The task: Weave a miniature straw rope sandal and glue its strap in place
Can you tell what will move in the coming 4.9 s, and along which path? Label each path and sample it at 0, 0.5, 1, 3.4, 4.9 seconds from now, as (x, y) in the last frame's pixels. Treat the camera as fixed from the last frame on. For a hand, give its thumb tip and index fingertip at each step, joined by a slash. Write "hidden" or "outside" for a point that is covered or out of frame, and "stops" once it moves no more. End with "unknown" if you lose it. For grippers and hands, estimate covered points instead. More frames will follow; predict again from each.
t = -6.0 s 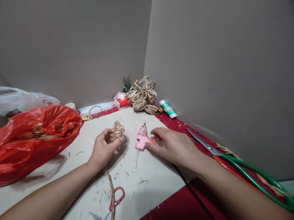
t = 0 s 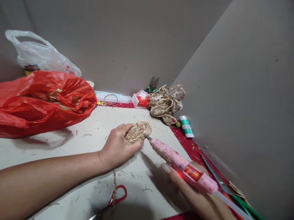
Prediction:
miniature woven straw sandal: (138, 132) (138, 134) (137, 132) (137, 130) (135, 137)
pink hot glue gun: (180, 164) (170, 168) hidden (166, 152) (148, 144)
left hand: (139, 140)/(139, 128) (139, 141)/(141, 132) (139, 140)/(140, 129) (140, 139)/(139, 127) (142, 151)/(132, 137)
right hand: (162, 164)/(156, 167) (153, 169)/(155, 175) unknown

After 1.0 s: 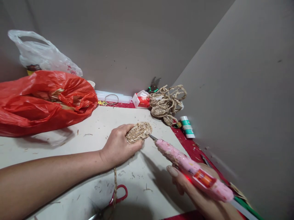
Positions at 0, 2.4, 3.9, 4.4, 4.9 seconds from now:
miniature woven straw sandal: (138, 132) (138, 130) (135, 137) (122, 134) (110, 136)
pink hot glue gun: hidden (166, 152) (149, 143) stops
length of straw rope: (115, 186) (115, 186) (113, 183) (112, 178) (106, 214)
left hand: (139, 140)/(141, 129) (141, 139)/(140, 127) (143, 151)/(133, 137) (129, 144)/(121, 133) (116, 147)/(112, 135)

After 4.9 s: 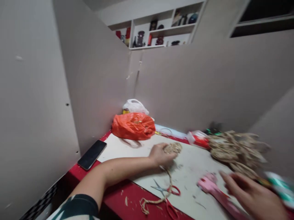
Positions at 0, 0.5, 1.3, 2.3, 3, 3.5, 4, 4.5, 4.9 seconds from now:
miniature woven straw sandal: (173, 149) (182, 152) (187, 161) (188, 163) (190, 162) (188, 163) (187, 163) (185, 160) (183, 159)
length of straw rope: (166, 194) (165, 194) (174, 185) (174, 185) (176, 182) stops
left hand: (177, 155)/(174, 149) (188, 159)/(185, 151) (191, 169)/(190, 160) (195, 171)/(193, 165) (193, 167)/(196, 164) (193, 167)/(189, 164) (194, 164)/(188, 162) (191, 161)/(187, 159) (187, 159)/(185, 158)
right hand: (220, 173)/(225, 184) (198, 157)/(196, 166) (198, 165)/(197, 166) (201, 164)/(200, 168) (202, 162)/(202, 171) (199, 163)/(200, 171) (198, 162)/(198, 168) (200, 164)/(203, 172) (199, 171)/(197, 166)

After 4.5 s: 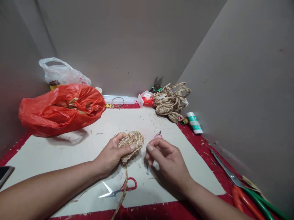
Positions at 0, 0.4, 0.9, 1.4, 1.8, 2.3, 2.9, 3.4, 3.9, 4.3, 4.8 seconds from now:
miniature woven straw sandal: (131, 145) (130, 144) (127, 140) (127, 140) (131, 143) (135, 146) (136, 147) (133, 143) stops
length of straw rope: (124, 191) (124, 190) (125, 185) (125, 183) (124, 185) stops
left hand: (138, 145)/(134, 141) (133, 143)/(132, 140) (128, 138)/(130, 140) (129, 137)/(132, 138) (135, 141)/(137, 138) (135, 144)/(141, 143) (133, 141)/(144, 145) (128, 137)/(137, 137) (127, 136)/(135, 136) (126, 136)/(135, 136) (127, 137)/(135, 138)
right hand: (147, 145)/(150, 153) (147, 156)/(144, 151) (146, 157)/(143, 149) (142, 161)/(141, 137) (150, 145)/(148, 133) (150, 144)/(147, 132) (153, 142)/(146, 133) (145, 155)/(150, 134) (144, 156)/(148, 134) (142, 158)/(146, 136) (151, 162)/(143, 147)

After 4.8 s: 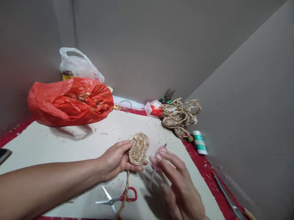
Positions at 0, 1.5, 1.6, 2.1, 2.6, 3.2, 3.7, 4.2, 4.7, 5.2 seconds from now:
miniature woven straw sandal: (139, 149) (141, 163) (144, 156) (148, 162) (151, 168) (150, 169) (151, 167) (152, 169) (148, 171) (153, 156)
length of straw rope: (126, 194) (123, 207) (124, 202) (134, 197) (137, 204) (134, 203) (136, 204) (138, 205) (135, 203) (134, 194)
left hand: (135, 142)/(143, 145) (137, 154)/(147, 179) (134, 148)/(143, 167) (138, 151)/(140, 149) (137, 163)/(155, 158) (134, 168)/(153, 167) (138, 169)/(152, 168) (138, 167)/(153, 161) (139, 165)/(152, 160) (145, 154)/(141, 151)
right hand: (159, 175)/(157, 158) (158, 154)/(152, 159) (160, 150)/(155, 157) (162, 149)/(158, 161) (158, 152)/(156, 162) (156, 153)/(156, 163) (157, 152)/(157, 162) (155, 155)/(156, 163) (152, 156)/(152, 164) (166, 147)/(162, 157)

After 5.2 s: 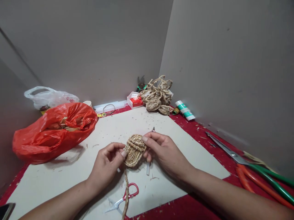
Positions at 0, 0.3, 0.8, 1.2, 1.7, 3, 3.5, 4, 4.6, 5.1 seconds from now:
miniature woven straw sandal: (134, 150) (131, 148) (127, 142) (128, 143) (134, 133) (130, 138) (131, 136) (128, 141) (121, 141) (127, 144)
left hand: (127, 151)/(126, 149) (130, 151)/(126, 154) (126, 150)/(125, 149) (127, 151)/(126, 150) (125, 147)/(125, 154) (126, 150)/(125, 155) (126, 150)/(128, 153) (131, 159)/(131, 154) (124, 147)/(126, 153) (134, 153)/(137, 154)
right hand: (139, 137)/(142, 147) (141, 134)/(139, 138) (135, 150)/(135, 151) (130, 151)/(136, 158) (135, 141)/(138, 152) (132, 146)/(136, 157) (133, 144)/(136, 156) (132, 150)/(136, 159) (133, 154)/(131, 143) (132, 159)/(132, 146)

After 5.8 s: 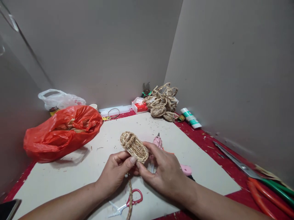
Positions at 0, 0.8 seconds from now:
left hand: (137, 157)/(142, 161) (122, 146)/(119, 138)

